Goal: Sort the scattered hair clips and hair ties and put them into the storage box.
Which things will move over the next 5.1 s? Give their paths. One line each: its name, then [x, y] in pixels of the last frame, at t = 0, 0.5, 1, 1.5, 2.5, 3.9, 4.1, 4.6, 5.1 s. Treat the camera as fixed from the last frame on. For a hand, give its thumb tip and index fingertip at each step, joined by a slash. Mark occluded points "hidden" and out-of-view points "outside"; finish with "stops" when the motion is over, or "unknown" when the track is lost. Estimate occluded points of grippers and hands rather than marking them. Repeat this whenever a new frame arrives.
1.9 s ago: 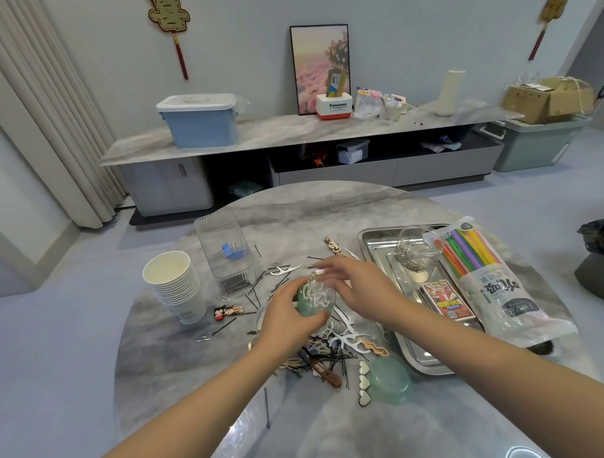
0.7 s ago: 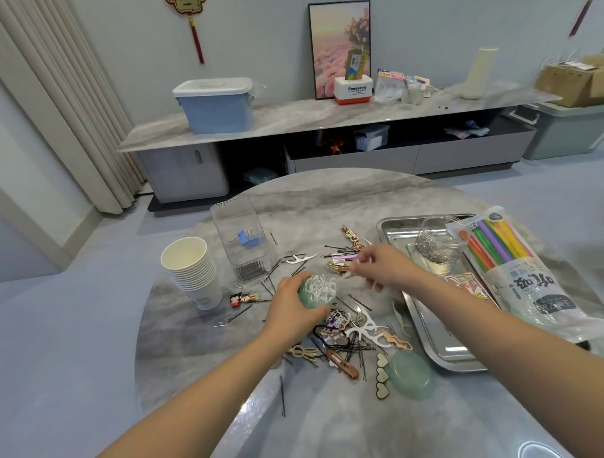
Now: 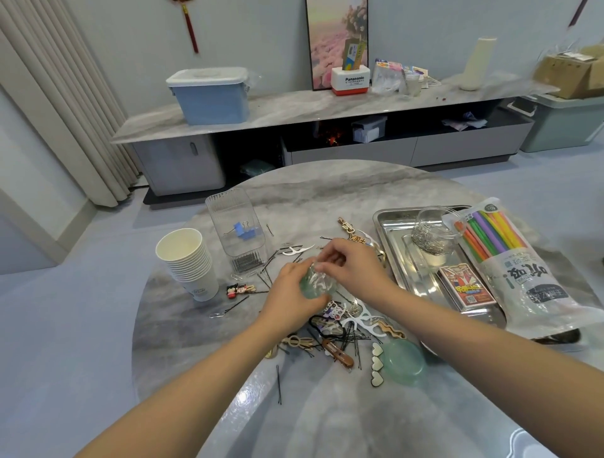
green floss pick jar: [316, 283] [317, 283] [320, 285] [324, 289] [324, 282] [315, 281] [312, 280] [297, 267] [293, 264]
white floss pick: [357, 322] [357, 320] [357, 319] [343, 260] [335, 253] hidden hidden hidden hidden
left hand: [328, 292]/[318, 254] [328, 291]/[312, 255] [331, 293]/[316, 259] [334, 298]/[324, 262] [333, 295]/[325, 252] [330, 290]/[311, 253] [326, 288]/[308, 251] [310, 277]/[295, 244] [301, 272]/[286, 236]
right hand: [314, 264]/[314, 261] [350, 326]/[354, 305] [361, 321]/[365, 318] [351, 262]/[347, 252] [346, 231]/[335, 245] [330, 271]/[316, 245] [325, 275]/[312, 246] [290, 273]/[286, 242] [287, 261]/[288, 229]

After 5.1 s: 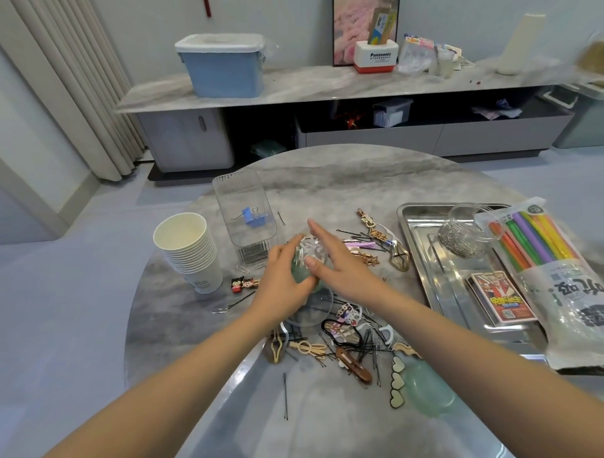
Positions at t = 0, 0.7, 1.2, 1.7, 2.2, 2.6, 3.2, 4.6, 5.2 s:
green floss pick jar: [308, 261] [280, 256] [312, 280] [350, 345] [338, 314] [335, 269] [326, 240] [335, 286] [314, 283]
white floss pick: hidden [306, 245] [355, 246] [389, 314] hidden hidden hidden hidden hidden
white floss pick: [387, 333] [387, 333] [387, 333] [387, 333] [387, 333] [387, 333] [387, 333] [385, 332] [378, 320]
left hand: [316, 270]/[301, 228] [293, 265]/[266, 230] [324, 295]/[308, 253] [368, 364]/[354, 303] [353, 327]/[340, 276] [348, 283]/[331, 238] [337, 253]/[321, 214] [352, 301]/[323, 255] [328, 295]/[301, 249]
right hand: [302, 258]/[305, 221] [314, 246]/[317, 245] [346, 259]/[341, 243] [375, 312]/[368, 297] [362, 314]/[344, 267] [389, 255]/[378, 236] [392, 226]/[393, 220] [387, 309]/[385, 310] [374, 316]/[390, 319]

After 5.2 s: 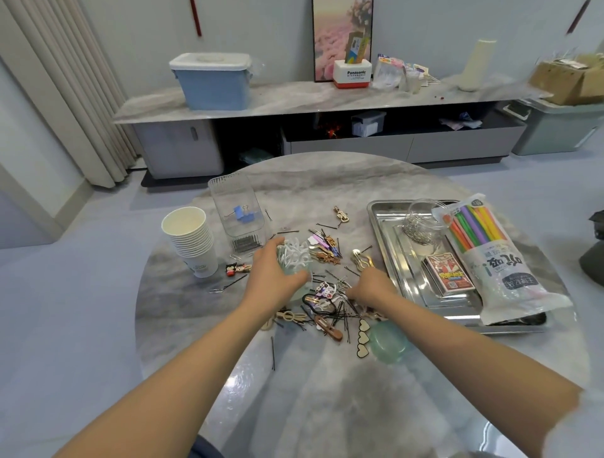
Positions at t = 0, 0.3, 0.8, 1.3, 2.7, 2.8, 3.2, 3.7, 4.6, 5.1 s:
green floss pick jar: [294, 259] [292, 254] [295, 256] [296, 259] [306, 264] [305, 263] [301, 263] [302, 266] [322, 288] [326, 296]
white floss pick: [349, 292] [346, 288] [341, 282] [343, 290] [339, 312] [338, 308] [339, 298] [321, 345] [339, 267] hidden
white floss pick: hidden hidden hidden hidden [341, 351] [326, 357] [326, 357] [325, 361] hidden hidden
left hand: [305, 267]/[284, 232] [303, 264]/[281, 228] [306, 267]/[284, 229] [309, 270]/[286, 231] [317, 278]/[297, 238] [316, 277]/[296, 237] [311, 275]/[291, 234] [312, 279]/[294, 237] [332, 295]/[322, 260] [341, 300]/[336, 271]
right hand: [347, 291]/[359, 291] [348, 286]/[363, 293] [337, 291]/[337, 290] [344, 295]/[349, 297] [341, 325]/[332, 320] [341, 320]/[342, 318] [320, 339]/[327, 320] [333, 351]/[336, 350] [344, 261]/[339, 255] [336, 276]/[335, 273]

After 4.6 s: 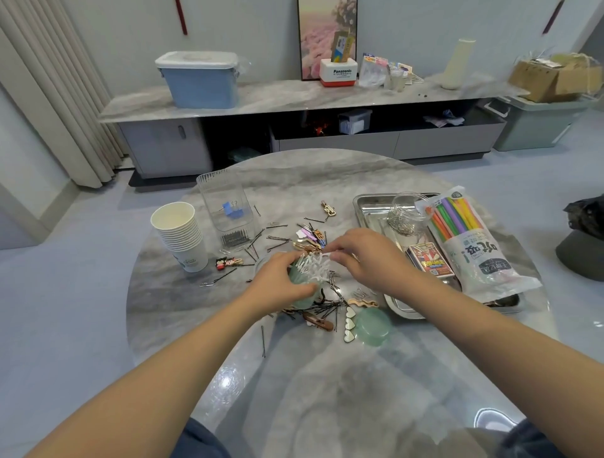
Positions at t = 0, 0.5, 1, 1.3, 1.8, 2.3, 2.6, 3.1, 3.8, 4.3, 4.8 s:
green floss pick jar: [309, 278] [312, 284] [311, 280] [304, 271] [309, 264] [312, 266] [313, 266] [315, 267] [314, 273] [292, 257] [285, 252]
pale green floss pick: [365, 279] [365, 279] [365, 279] [365, 279] [365, 279] [365, 279] [364, 278] [357, 275] [350, 244] hidden hidden
left hand: [318, 283]/[309, 251] [326, 287]/[322, 261] [326, 279]/[320, 256] [320, 272]/[314, 251] [321, 272]/[296, 230] [322, 274]/[309, 234] [323, 275]/[310, 234] [323, 276]/[311, 237] [322, 284]/[314, 243] [309, 264]/[296, 224] [295, 256]/[282, 217]
right hand: [329, 250]/[324, 245] [321, 264]/[320, 262] [322, 259]/[312, 237] [316, 265]/[307, 233] [357, 261]/[341, 254] [371, 286]/[362, 266] [375, 285]/[365, 264] [362, 273]/[365, 269] [340, 248]/[340, 249] [304, 247]/[293, 224] [326, 248]/[318, 227]

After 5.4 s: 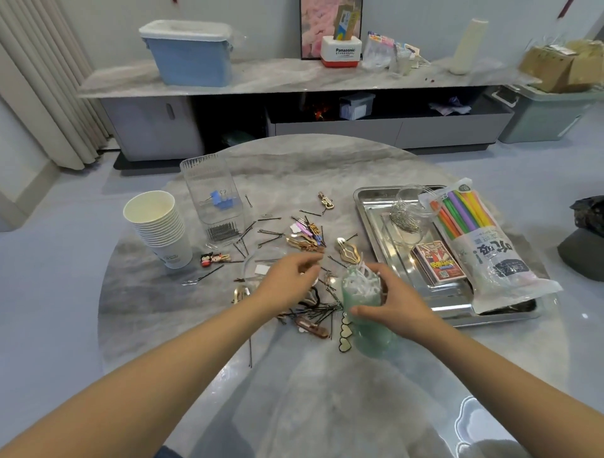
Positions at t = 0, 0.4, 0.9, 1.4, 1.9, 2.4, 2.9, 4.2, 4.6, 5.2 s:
green floss pick jar: [362, 295] [368, 297] [361, 295] [361, 297] [362, 299] [357, 286] [354, 292] [493, 259] [493, 255] [518, 239]
bag of colorful straws: [484, 246] [484, 246] [484, 246] [484, 246] [484, 246] [484, 246] [484, 246] [484, 246] [489, 226] [506, 208]
white floss pick: hidden hidden [329, 274] [335, 258] [355, 270] [346, 264] [354, 262] hidden hidden hidden
left hand: [324, 266]/[326, 249] [310, 282]/[306, 279] [318, 270]/[318, 274] [324, 252]/[331, 231] [348, 268]/[355, 252] [342, 265]/[345, 262] [351, 264]/[356, 256] [490, 221]/[480, 182] [457, 263]/[463, 254] [458, 230]/[468, 217]
right hand: [348, 314]/[356, 267] [353, 317]/[362, 271] [346, 314]/[356, 269] [344, 318]/[356, 275] [348, 324]/[358, 280] [338, 312]/[350, 270] [338, 312]/[346, 269] [466, 275]/[497, 250] [480, 266]/[489, 244] [508, 238]/[517, 232]

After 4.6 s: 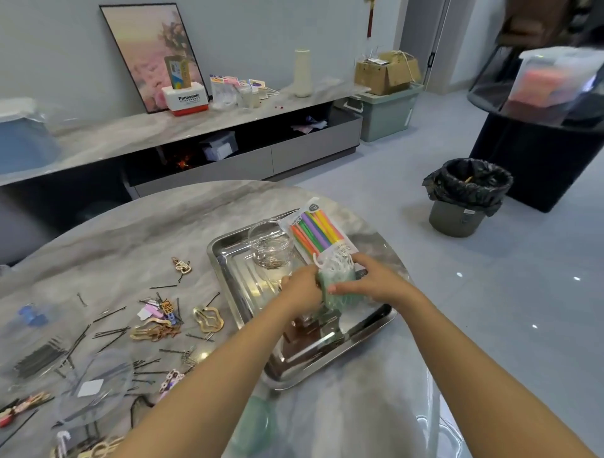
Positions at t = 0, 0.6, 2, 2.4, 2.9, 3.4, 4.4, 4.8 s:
green floss pick jar: [337, 274] [354, 250] [324, 281] [269, 318] [153, 413] outside outside outside
round green lid: [253, 427] [253, 427] [253, 427] [253, 427] [253, 427] [253, 427] [237, 423] [178, 429]
bag of colorful straws: [330, 244] [341, 220] [320, 251] [331, 269] stops
white floss pick: hidden [333, 278] [282, 268] [197, 309] [81, 414] hidden hidden hidden
left hand: [318, 289]/[324, 276] [309, 256]/[317, 237] [274, 267]/[275, 267] [185, 284]/[193, 282] [108, 382]/[120, 350] outside/[151, 412] outside/[137, 418] outside/[135, 439]
right hand: [327, 291]/[334, 263] [343, 253]/[354, 241] [312, 287]/[318, 265] [259, 352]/[266, 287] outside/[144, 380] outside/[143, 438] [234, 454]/[215, 403] outside/[165, 385]

